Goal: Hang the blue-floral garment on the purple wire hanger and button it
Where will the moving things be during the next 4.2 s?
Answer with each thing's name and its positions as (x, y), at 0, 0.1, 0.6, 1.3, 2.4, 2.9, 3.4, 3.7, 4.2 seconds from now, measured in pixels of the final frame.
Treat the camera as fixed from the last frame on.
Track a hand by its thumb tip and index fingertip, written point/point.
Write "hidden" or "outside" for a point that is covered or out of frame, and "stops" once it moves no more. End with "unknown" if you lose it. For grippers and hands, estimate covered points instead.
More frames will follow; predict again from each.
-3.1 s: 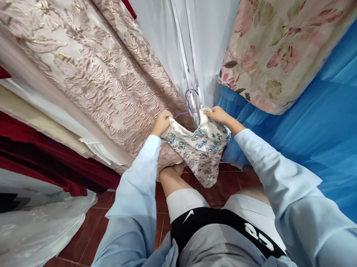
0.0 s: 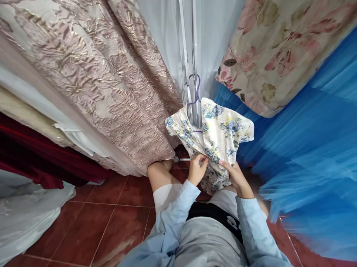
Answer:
blue-floral white garment: (213, 141) (213, 142) (210, 143) (205, 141) (203, 142) (203, 134) (208, 140) (217, 145) (218, 173)
left hand: (206, 160)/(207, 162) (206, 160)/(206, 161) (205, 169)/(203, 172) (204, 140)/(199, 144) (196, 119)/(197, 117) (178, 101)/(170, 99) (172, 137)/(168, 140) (198, 143)/(195, 139) (211, 168)/(210, 168)
right hand: (218, 162)/(216, 153) (218, 162)/(215, 153) (221, 162)/(229, 154) (204, 170)/(208, 173) (197, 118)/(198, 123) (197, 134)/(199, 139) (190, 146)/(188, 139) (193, 152)/(191, 150) unknown

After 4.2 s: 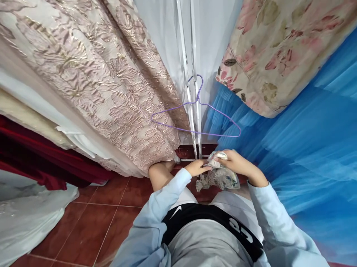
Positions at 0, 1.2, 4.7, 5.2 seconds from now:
blue-floral white garment: (220, 174) (207, 149) (181, 147) (182, 154)
left hand: (212, 169)/(211, 169) (191, 125)/(186, 128) unknown

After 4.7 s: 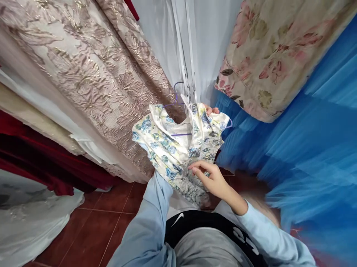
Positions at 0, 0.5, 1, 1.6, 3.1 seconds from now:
blue-floral white garment: (181, 152) (183, 159) (196, 160) (195, 155) (193, 149)
right hand: (193, 169)/(188, 170) (217, 141)/(217, 134) (222, 159)/(236, 151) (196, 175)/(200, 181) (184, 129)/(187, 134)

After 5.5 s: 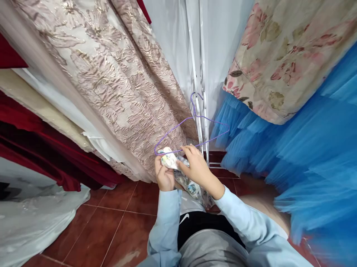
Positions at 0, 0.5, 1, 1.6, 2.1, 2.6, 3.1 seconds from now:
blue-floral white garment: (183, 174) (165, 173) (160, 164) (199, 166) (184, 167) (195, 157) (200, 154)
purple wire hanger: (193, 132) (193, 133) (194, 129) (194, 129) (194, 129) (194, 129) (197, 122)
left hand: (168, 163)/(164, 155) (141, 167)/(138, 171) (136, 161)/(143, 155) (184, 161)/(181, 157) (158, 157)/(155, 156) (177, 144)/(175, 146) (175, 141)/(174, 145)
right hand: (179, 162)/(178, 147) (181, 163)/(181, 147) (176, 181)/(174, 159) (187, 157)/(181, 148) (191, 157)/(189, 155) (210, 142)/(208, 144) (220, 120)/(219, 123)

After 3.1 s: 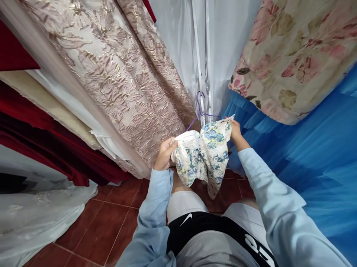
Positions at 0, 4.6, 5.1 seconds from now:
blue-floral white garment: (204, 154) (203, 144) (210, 149)
right hand: (225, 120)/(223, 123) (208, 199)/(204, 194) (225, 176)/(233, 168)

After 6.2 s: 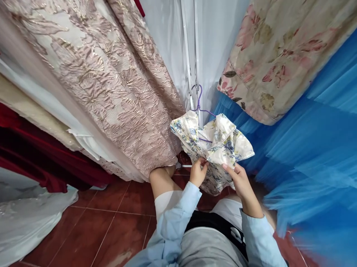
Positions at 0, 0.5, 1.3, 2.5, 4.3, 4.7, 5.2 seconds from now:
blue-floral white garment: (213, 150) (213, 151) (205, 151) (212, 145) (207, 150) (213, 146) (217, 144)
left hand: (207, 164)/(207, 163) (209, 162)/(209, 161) (210, 172)/(206, 178) (206, 120)/(203, 126) (164, 140)/(161, 140) (174, 157)/(174, 158) (201, 154)/(201, 155)
right hand: (223, 165)/(221, 166) (222, 166)/(223, 171) (211, 174)/(210, 178) (206, 168)/(207, 171) (196, 156)/(198, 160) (208, 156)/(208, 161) (218, 155)/(216, 160)

